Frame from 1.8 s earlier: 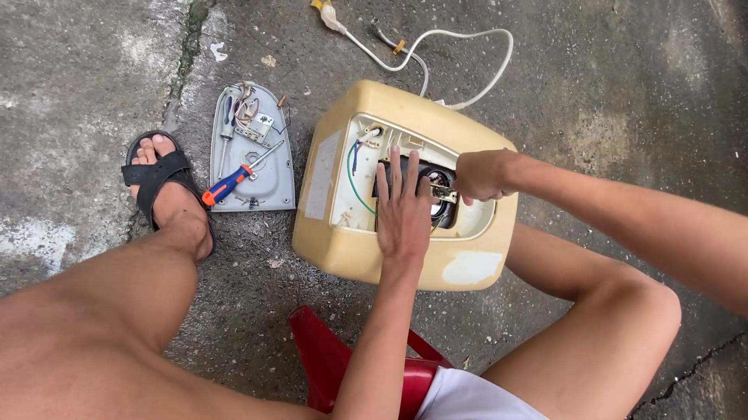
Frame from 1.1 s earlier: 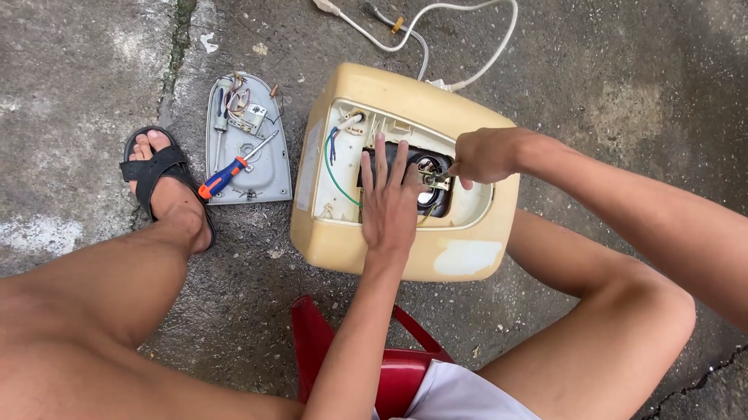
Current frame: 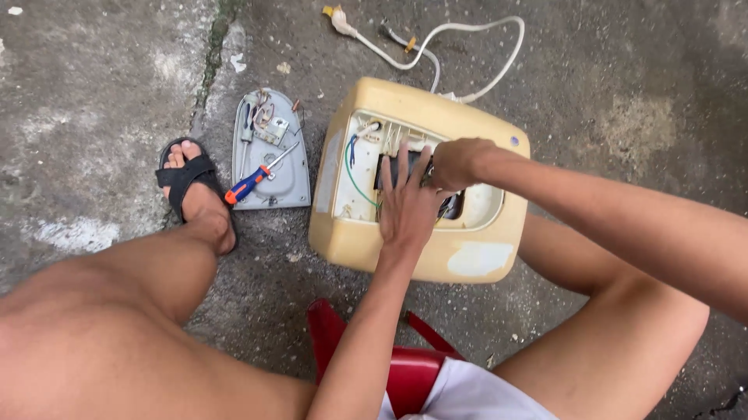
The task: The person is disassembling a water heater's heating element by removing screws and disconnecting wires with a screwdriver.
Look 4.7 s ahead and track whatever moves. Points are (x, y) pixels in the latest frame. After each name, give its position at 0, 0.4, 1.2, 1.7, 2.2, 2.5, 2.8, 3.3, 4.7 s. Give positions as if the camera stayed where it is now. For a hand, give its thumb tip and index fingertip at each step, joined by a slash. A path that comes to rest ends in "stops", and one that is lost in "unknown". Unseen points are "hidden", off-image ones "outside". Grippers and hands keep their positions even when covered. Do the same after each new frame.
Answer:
steel wrench: (430, 177) (435, 180) (439, 173) (448, 176) (457, 180) (465, 175) hidden hidden hidden
beige water heater: (418, 183) (418, 183) (418, 183) (418, 183) (424, 189) (431, 187) (430, 189) (431, 184) (438, 186)
left hand: (452, 188)/(438, 175) (451, 185)/(445, 178) (450, 193)/(444, 180) (448, 192)/(438, 191) (446, 189)/(429, 187) (460, 189)/(443, 183) (452, 190)/(439, 185) (442, 184)/(430, 194) (437, 184)/(438, 191)
right hand: (446, 179)/(453, 185) (450, 178)/(457, 185) (467, 179)/(471, 183) (469, 179)/(475, 184) (450, 183)/(454, 182) (479, 164)/(463, 164) (488, 165)/(459, 170) (496, 162)/(457, 174) (496, 150)/(458, 175)

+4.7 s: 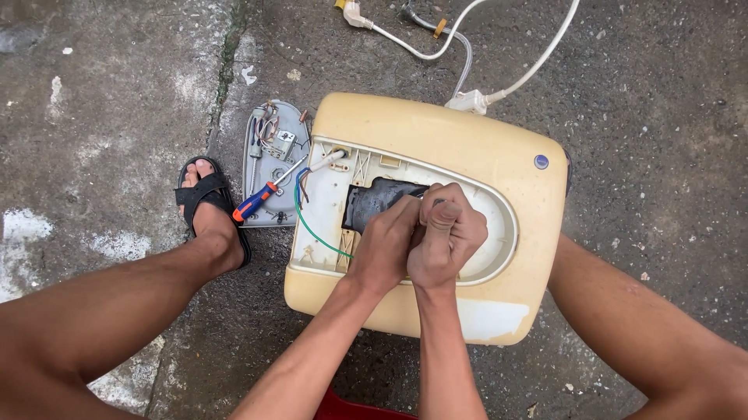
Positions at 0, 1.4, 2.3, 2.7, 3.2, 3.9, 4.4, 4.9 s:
steel wrench: hidden hidden (417, 217) (410, 213) (420, 220) (416, 212) (438, 220) (425, 215)
beige water heater: (428, 219) (432, 210) (384, 222) stops
left hand: (421, 219)/(419, 229) (430, 225)/(424, 224) (423, 230)/(414, 212) (419, 221)/(407, 218) (422, 225)/(419, 212) (425, 224)/(412, 215) (420, 230)/(421, 210) (414, 232)/(418, 211)
right hand: (458, 198)/(421, 222) (439, 207)/(431, 232) (447, 212)/(464, 225) (442, 211)/(458, 223) (458, 227)/(481, 232) (444, 208)/(467, 218) (462, 207)/(490, 227) (454, 203)/(474, 226)

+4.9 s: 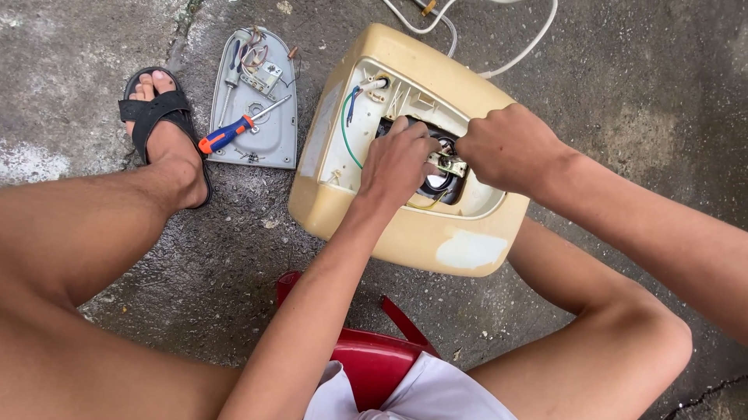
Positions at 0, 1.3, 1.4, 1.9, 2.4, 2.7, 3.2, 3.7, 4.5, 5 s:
blue and orange screwdriver: (243, 125) (243, 125) (243, 125) (243, 125) (243, 125) (243, 125) (243, 125) (251, 129) (406, 220) (470, 262)
steel wrench: (453, 154) (455, 159) (448, 157) (442, 157) (474, 154) (456, 161) (483, 146) (496, 189) (463, 166) (459, 166)
left hand: (434, 172)/(439, 154) (436, 171)/(439, 152) (435, 171)/(439, 151) (446, 169)/(445, 163) (453, 167)/(443, 165) (453, 165)/(445, 161) (466, 166)/(460, 162) (395, 124)/(387, 121) (452, 171)/(445, 167) (449, 169)/(443, 166)
right hand: (482, 145)/(497, 165) (484, 142)/(491, 158) (484, 149)/(493, 163) (476, 154)/(482, 164) (467, 136)/(460, 148) (519, 111)/(479, 158) (515, 103)/(498, 110) (227, 126)/(249, 152) (391, 214)/(379, 176) (474, 238)/(449, 218)

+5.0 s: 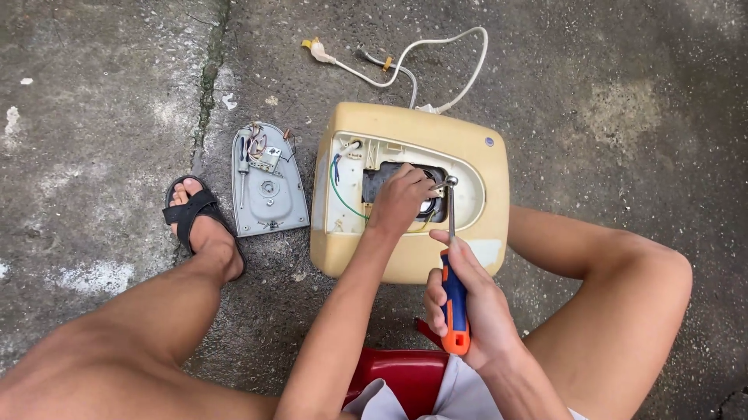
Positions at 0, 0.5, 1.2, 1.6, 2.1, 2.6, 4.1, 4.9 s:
blue and orange screwdriver: (452, 262) (463, 216) (468, 207) (462, 203) (465, 201) (475, 194) (469, 209) (468, 213)
steel wrench: (441, 186) (441, 183) (444, 184) (438, 186) (437, 189) (437, 187) (425, 195) (443, 176)
left hand: (434, 190)/(428, 189) (440, 190)/(429, 193) (443, 200)/(433, 191) (446, 201)/(432, 189) (444, 201)/(433, 189) (443, 200)/(434, 188) (427, 197)/(422, 199) (442, 189)/(434, 192)
right hand: (450, 243)/(430, 232) (442, 196)/(450, 227) (466, 206)/(473, 217) (467, 211)/(469, 219) (472, 214)/(478, 214) (483, 204)/(494, 208) (466, 214)/(470, 222) (456, 210)/(451, 222)

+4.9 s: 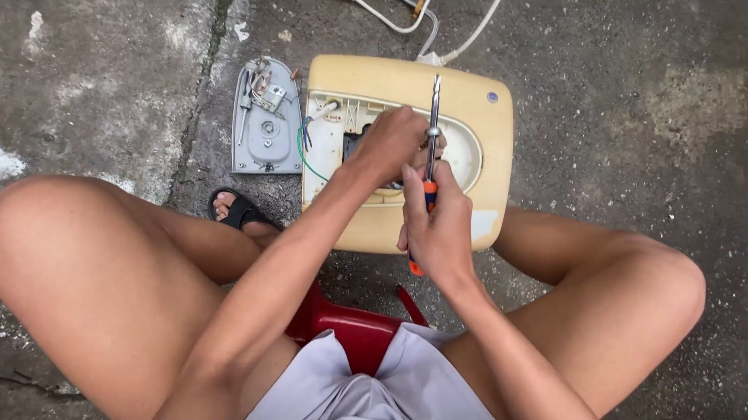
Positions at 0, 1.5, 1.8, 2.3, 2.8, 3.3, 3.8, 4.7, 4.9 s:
blue and orange screwdriver: (429, 181) (436, 195) (434, 191) (422, 200) (426, 218) (431, 188) (439, 187) (453, 178) (459, 176)
steel wrench: (428, 139) (446, 142) (444, 136) (436, 141) (444, 155) (446, 135) (438, 138) (421, 151) (420, 154)
left hand: (424, 154)/(416, 156) (413, 161)/(420, 158) (415, 162)/(420, 159) (407, 153)/(414, 161) (424, 160)/(422, 156) (424, 162)/(421, 151) (421, 163)/(415, 160) (408, 175)/(415, 147) (408, 174)/(415, 147)
right hand: (411, 174)/(405, 188) (427, 165)/(427, 190) (425, 166)/(426, 191) (412, 171)/(411, 194) (409, 186)/(416, 210) (412, 160)/(420, 185) (428, 181)/(435, 199) (440, 181)/(459, 189) (448, 182)/(471, 191)

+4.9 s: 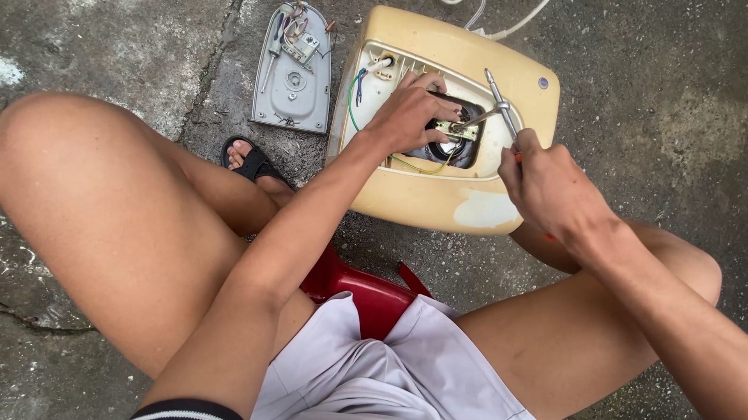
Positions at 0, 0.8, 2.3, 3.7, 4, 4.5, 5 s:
blue and orange screwdriver: (517, 146) (530, 140) (529, 151) (497, 154) (490, 154) stops
left hand: (446, 143)/(459, 116) (445, 144)/(459, 115) (463, 130)/(463, 123) (462, 132)/(471, 126) (460, 131)/(467, 127) (458, 135)/(459, 115) (457, 133)/(458, 124)
right hand: (506, 150)/(523, 163) (527, 158)/(548, 150) (511, 135)/(517, 161) (492, 121)/(483, 151) (486, 116)/(479, 148) (466, 115)/(468, 140) (471, 117)/(469, 144)

